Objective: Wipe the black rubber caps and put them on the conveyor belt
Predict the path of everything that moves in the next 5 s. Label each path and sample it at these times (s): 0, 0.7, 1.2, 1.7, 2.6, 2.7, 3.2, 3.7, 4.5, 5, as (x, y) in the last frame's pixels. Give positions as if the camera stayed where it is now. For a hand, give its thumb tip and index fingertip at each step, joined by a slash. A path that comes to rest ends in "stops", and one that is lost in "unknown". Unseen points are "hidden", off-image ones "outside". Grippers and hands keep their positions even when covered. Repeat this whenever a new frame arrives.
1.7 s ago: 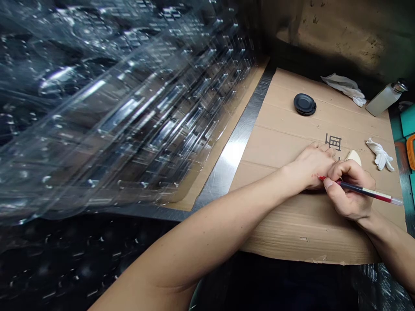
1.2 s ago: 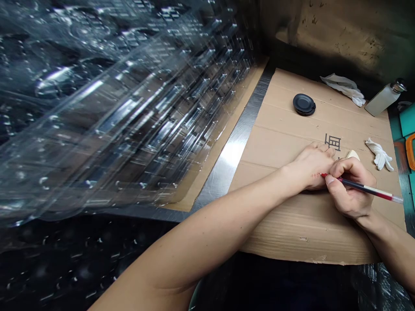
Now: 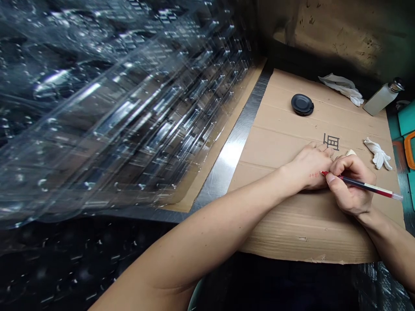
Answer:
red pen: (362, 185) (362, 185) (364, 186) (363, 185) (361, 186) (362, 186) (364, 185) (365, 186) (378, 185) (373, 186)
left hand: (333, 171)/(329, 168) (331, 171)/(328, 169) (332, 173)/(326, 170) (333, 172)/(328, 169) (333, 170)/(328, 168) (333, 170)/(328, 168) (333, 171)/(327, 168) (331, 173)/(327, 169) (333, 169)/(325, 169) (329, 166)/(321, 170)
right hand: (328, 177)/(336, 180) (328, 178)/(336, 182) (329, 178)/(339, 181) (329, 177)/(338, 181) (328, 178)/(337, 183) (327, 178)/(336, 183) (329, 176)/(339, 182) (330, 178)/(340, 183) (343, 168)/(351, 171) unknown

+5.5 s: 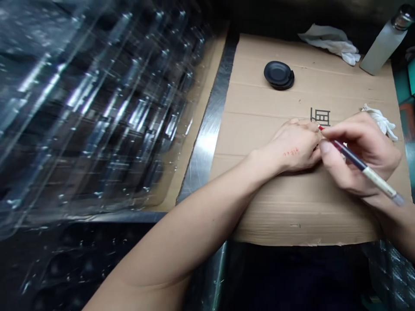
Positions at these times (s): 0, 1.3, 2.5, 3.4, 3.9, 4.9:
red pen: (360, 165) (357, 151) (341, 156) (354, 153) (324, 174) (328, 166)
left hand: (322, 147)/(319, 147) (328, 151)/(326, 143) (328, 150)/(324, 141) (315, 135)/(308, 136) (294, 111)/(292, 116) (297, 111)/(294, 113)
right hand: (316, 143)/(318, 142) (314, 154)/(317, 154) (328, 147)/(310, 138) (337, 142)/(318, 133) (322, 171)/(304, 163) (325, 165)/(301, 153)

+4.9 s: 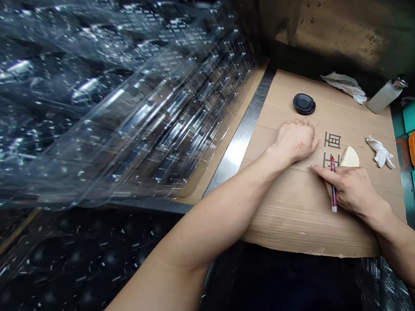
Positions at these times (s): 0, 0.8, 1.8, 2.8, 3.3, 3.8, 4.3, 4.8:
red pen: (333, 183) (349, 182) (360, 184) (327, 184) (329, 193) (325, 193) (332, 178) (337, 189)
left hand: (312, 135)/(308, 135) (315, 137)/(310, 138) (333, 167)/(328, 163) (327, 164)/(326, 162) (330, 169)/(326, 168) unknown
right hand: (331, 182)/(311, 169) (333, 166)/(327, 149) (338, 173)/(326, 167) (325, 182)/(311, 179) (326, 185)/(312, 182) (324, 188)/(311, 183) (341, 170)/(326, 165) (399, 109)/outside

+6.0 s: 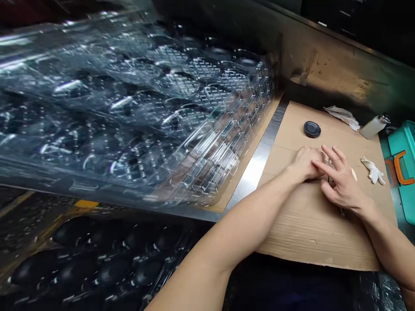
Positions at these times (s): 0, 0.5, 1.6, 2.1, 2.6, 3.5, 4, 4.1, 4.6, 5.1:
red pen: (340, 203) (340, 203) (340, 203) (339, 195) (373, 176) (351, 188) stops
left hand: (327, 163)/(319, 166) (328, 162)/(320, 166) (327, 164)/(321, 165) (328, 163)/(319, 163) (335, 176)/(330, 174) (336, 181)/(329, 181) stops
right hand: (327, 181)/(310, 162) (328, 180)/(312, 159) (331, 173)/(314, 153) (349, 197)/(334, 190) (358, 173)/(355, 169) (332, 183)/(334, 183) stops

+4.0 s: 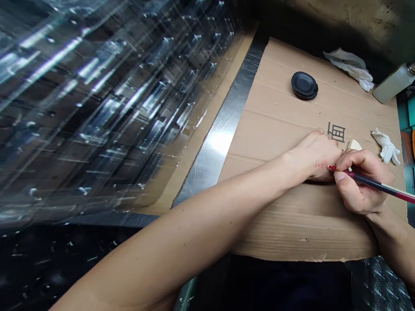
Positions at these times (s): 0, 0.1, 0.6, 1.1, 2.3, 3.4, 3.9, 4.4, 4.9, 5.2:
red pen: (373, 183) (374, 184) (374, 185) (377, 184) (379, 185) (386, 184) (390, 186) (394, 192) (414, 197) (401, 192)
right hand: (334, 172)/(340, 175) (335, 172)/(340, 173) (335, 173)/(339, 173) (337, 171)/(341, 172) (337, 173)/(342, 175) (345, 164)/(351, 163) (352, 162)/(350, 148) (349, 169)/(351, 157) (366, 171)/(358, 145) (347, 170)/(348, 164)

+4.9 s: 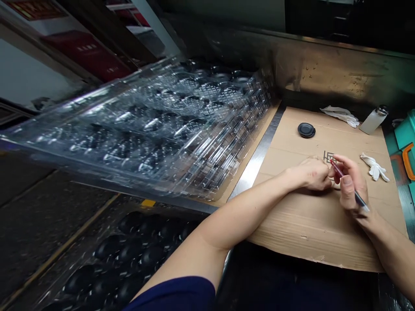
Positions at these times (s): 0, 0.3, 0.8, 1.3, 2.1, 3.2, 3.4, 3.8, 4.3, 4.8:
red pen: (349, 185) (349, 186) (346, 183) (345, 183) (345, 183) (365, 171) (363, 166) (361, 163) (360, 160) (363, 156)
left hand: (332, 181)/(330, 179) (331, 184)/(329, 180) (332, 182)/(327, 182) (331, 181)/(326, 182) (332, 182)/(326, 182) (331, 180)/(323, 182) (338, 157)/(330, 168) (330, 147)/(335, 149) (331, 147)/(329, 153) (338, 163)/(337, 161)
right hand: (335, 177)/(328, 161) (325, 178)/(326, 174) (322, 180)/(322, 180) (321, 179)/(321, 180) (322, 180)/(321, 181) (344, 160)/(345, 155) (350, 157)/(348, 148) (346, 157)/(348, 158) (350, 157)/(348, 158) (353, 152)/(350, 155)

